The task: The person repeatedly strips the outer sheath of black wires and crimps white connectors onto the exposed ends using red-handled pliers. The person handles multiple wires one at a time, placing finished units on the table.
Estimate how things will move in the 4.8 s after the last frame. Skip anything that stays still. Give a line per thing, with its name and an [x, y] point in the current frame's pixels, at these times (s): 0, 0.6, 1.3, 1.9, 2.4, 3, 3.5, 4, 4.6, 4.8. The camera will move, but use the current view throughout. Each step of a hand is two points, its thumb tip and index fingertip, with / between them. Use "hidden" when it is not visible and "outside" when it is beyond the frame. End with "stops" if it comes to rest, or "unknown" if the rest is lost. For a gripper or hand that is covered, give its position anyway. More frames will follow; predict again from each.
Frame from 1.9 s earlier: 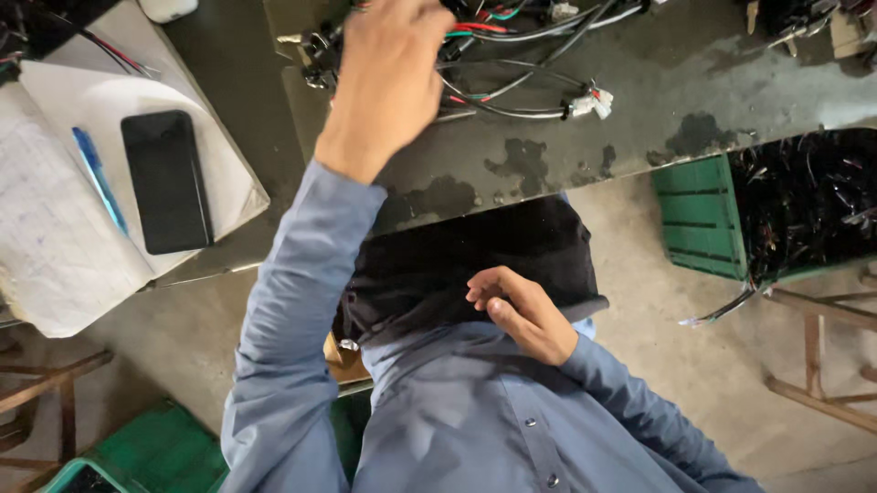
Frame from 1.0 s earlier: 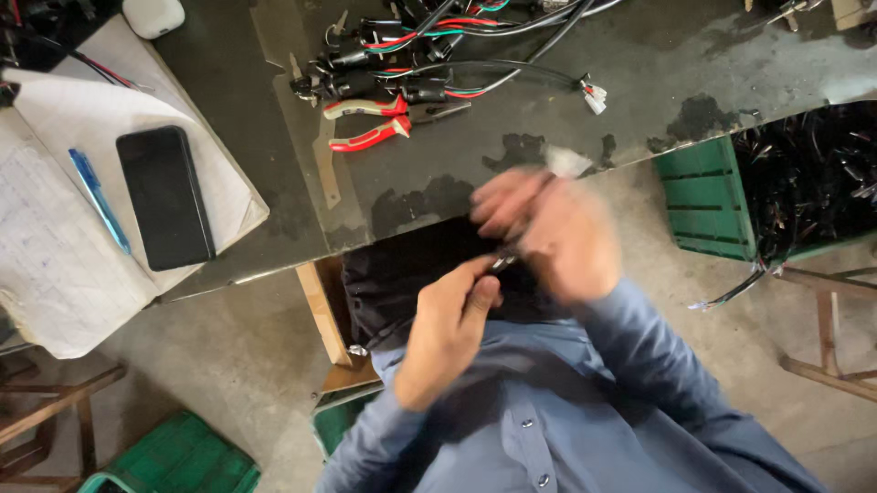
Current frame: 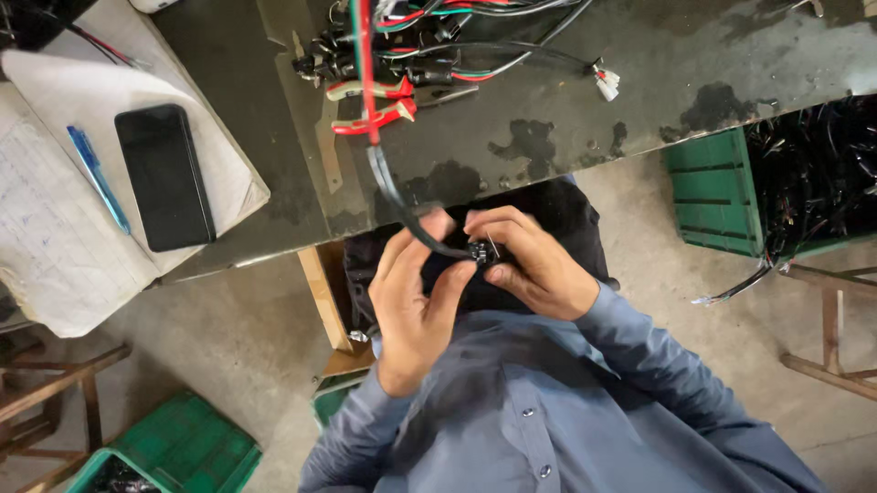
red-handled pliers: [399, 101] [399, 101] [399, 101] [399, 101] [399, 101] [399, 101] [399, 101] [399, 101] [417, 185] [476, 278]
black cable with ignition switch: [396, 203] [384, 203] [403, 180] [386, 218] [413, 220] [359, 212] [366, 209] [470, 142] [483, 132] [452, 164]
left hand: [472, 263]/[461, 231] [471, 262]/[448, 231] [476, 263]/[452, 218] [489, 261]/[485, 238] [488, 270]/[494, 255] [364, 206]/[402, 232] [364, 210]/[404, 230] [457, 179]/[408, 111] [429, 205]/[415, 192] [485, 290]/[477, 277]
right hand: [483, 276]/[476, 236] [478, 279]/[476, 237] [485, 276]/[478, 238] [491, 259]/[493, 239] [498, 267]/[502, 274] [478, 288]/[482, 247] [482, 276]/[485, 255] [506, 239]/[522, 183] [515, 226]/[513, 198] [516, 254]/[506, 222]

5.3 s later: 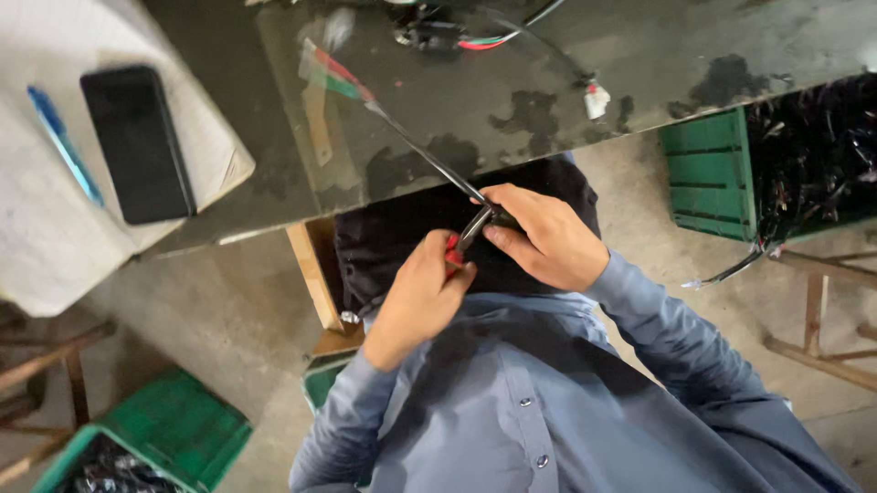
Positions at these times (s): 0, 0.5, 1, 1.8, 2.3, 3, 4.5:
red-handled pliers: [460, 245] [463, 243] [470, 247] [409, 110] [376, 98] stops
black cable with ignition switch: [422, 152] [414, 150] [411, 228] [731, 88] hidden hidden hidden
black cable with ignition switch: hidden hidden hidden hidden hidden [515, 220] [397, 182]
left hand: [472, 262]/[457, 244] [471, 253]/[453, 245] [482, 243]/[469, 218] [415, 116]/[385, 71] [431, 40]/[423, 70] [493, 250]/[490, 239] [467, 242]/[444, 207]
right hand: [492, 233]/[486, 189] [499, 219]/[496, 188] [516, 283]/[512, 255] [670, 98]/[709, 62] [524, 171]/[534, 112] [578, 155]/[544, 179] [474, 256]/[471, 223]

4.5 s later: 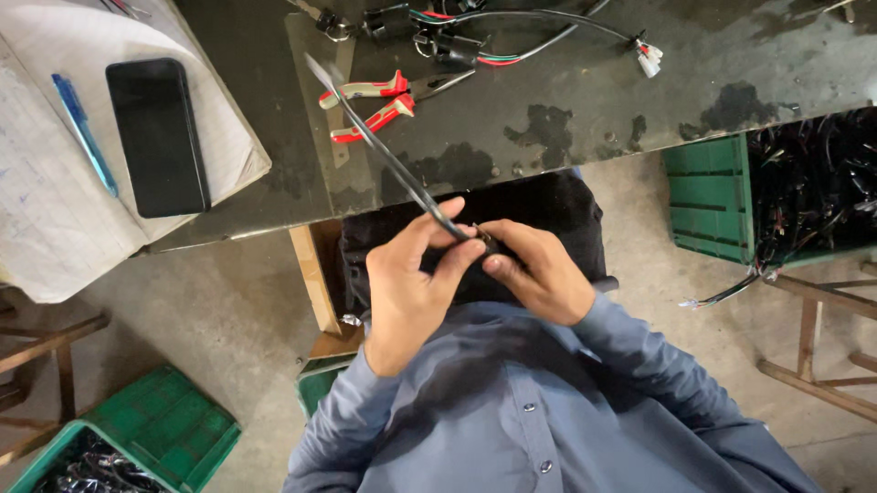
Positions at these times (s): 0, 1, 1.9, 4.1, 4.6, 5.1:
red-handled pliers: [395, 99] [395, 99] [494, 225] [380, 89] stops
black cable with ignition switch: [411, 186] [445, 179] [436, 164] hidden hidden hidden
black cable with ignition switch: [521, 12] [521, 12] [521, 12] hidden [547, 218] [405, 170]
left hand: [478, 250]/[457, 213] [481, 224]/[466, 180] [502, 252]/[497, 230] [530, 7]/[532, 14] [533, 243]/[530, 235] [408, 228]/[443, 243]
right hand: [484, 264]/[481, 230] [517, 242]/[504, 230] [519, 230]/[517, 179] [597, 179]/[642, 132] [571, 176]/[545, 188] [506, 272]/[485, 269]

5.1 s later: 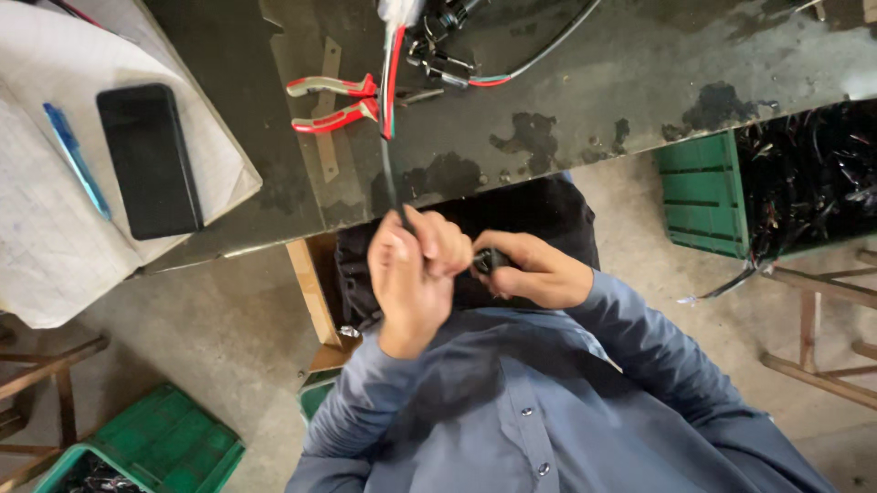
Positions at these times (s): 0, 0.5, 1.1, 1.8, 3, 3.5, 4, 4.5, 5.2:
red-handled pliers: [363, 101] [363, 101] [363, 101] [363, 101] [373, 143] [493, 229] [467, 240] [472, 248] [454, 247]
black cable with ignition switch: [391, 178] [402, 152] [400, 153] [379, 170] [475, 98] [416, 166] [413, 145] [419, 159] [527, 203]
left hand: [396, 236]/[431, 249] [433, 215]/[447, 192] [467, 242]/[440, 202] [471, 250]/[452, 219] [387, 161]/[367, 148] [502, 242]/[498, 215] [477, 252]/[460, 239] [487, 255]/[470, 238] [467, 256]/[442, 242]
right hand: [495, 275]/[476, 272] [485, 257]/[481, 235] [472, 258]/[474, 221] [475, 267]/[471, 231] [515, 208]/[515, 183] [508, 247]/[494, 204] [495, 229]/[490, 202] [491, 237]/[503, 212] [570, 211]/[571, 188]

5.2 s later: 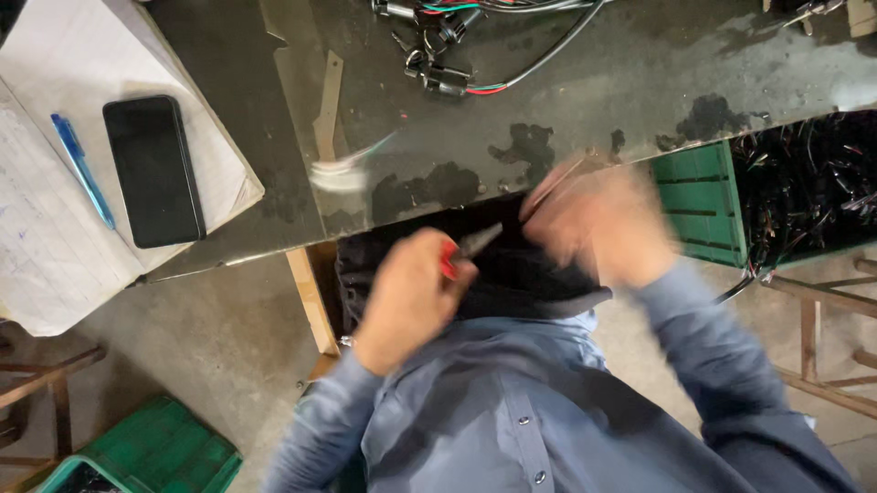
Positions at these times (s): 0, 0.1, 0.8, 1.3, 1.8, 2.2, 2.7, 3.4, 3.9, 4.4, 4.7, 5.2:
red-handled pliers: [456, 255] [416, 209] [380, 121] [380, 121] [380, 121] [380, 121] [380, 121] [380, 121] [380, 121] [380, 121] [380, 121] [417, 240]
black cable with ignition switch: [547, 55] [547, 55] [615, 30] [541, 176] [554, 181] [352, 168] [389, 167] [399, 160] [395, 199] [380, 193] [385, 196] [466, 137]
left hand: [468, 264]/[444, 250] [426, 232]/[402, 215] [556, 71]/outside [515, 220]/[532, 223] [509, 219]/[508, 234] [379, 230]/[419, 238] [435, 226]/[450, 196] [466, 256]/[450, 227] [493, 265]/[497, 237] [476, 270]/[486, 247] [507, 267]/[514, 257] [427, 268]/[418, 249]
right hand: [570, 219]/[571, 197] [777, 85]/outside [585, 163]/[584, 135] [512, 293]/[498, 242] [630, 107]/[585, 107] [477, 273]/[478, 239] [495, 260]/[481, 241] [486, 272]/[485, 231] [491, 270]/[486, 248] [508, 265]/[483, 269] [510, 267]/[507, 268] [514, 236]/[511, 208]

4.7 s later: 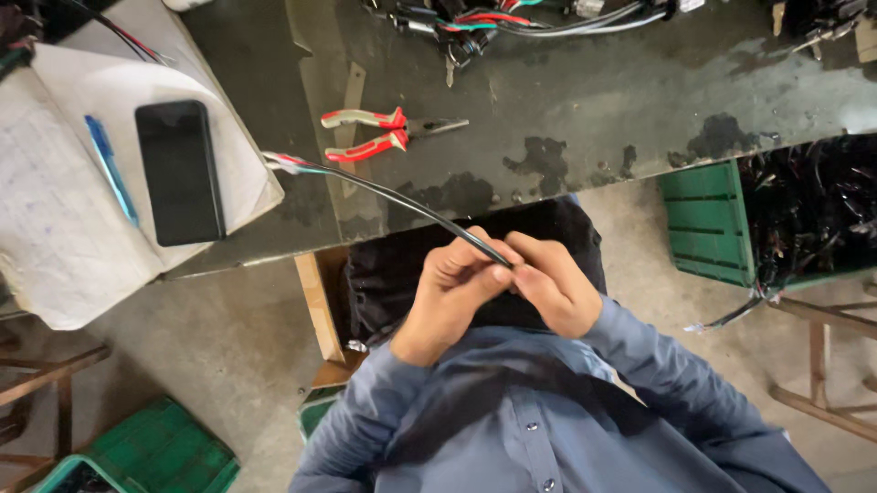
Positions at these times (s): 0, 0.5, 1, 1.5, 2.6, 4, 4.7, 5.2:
red-handled pliers: [395, 133] [426, 243] [487, 253] [481, 257] [469, 270] [475, 85] stops
black cable with ignition switch: [397, 199] [479, 145] [429, 174] [430, 158] [475, 153] hidden hidden hidden
black cable with ignition switch: hidden hidden hidden hidden hidden [544, 212] [395, 180] [427, 170]
left hand: [514, 271]/[520, 262] [434, 271]/[427, 252] [498, 275]/[491, 255] [485, 274]/[466, 272] [484, 276]/[467, 258] [507, 249]/[510, 266] [407, 237]/[436, 253] [469, 240]/[476, 211]
right hand: [517, 272]/[513, 274] [521, 242]/[519, 215] [518, 259]/[515, 202] [521, 239]/[518, 212] [560, 244]/[556, 225] [548, 210]/[534, 193] [503, 294]/[472, 287] [506, 272]/[484, 249]

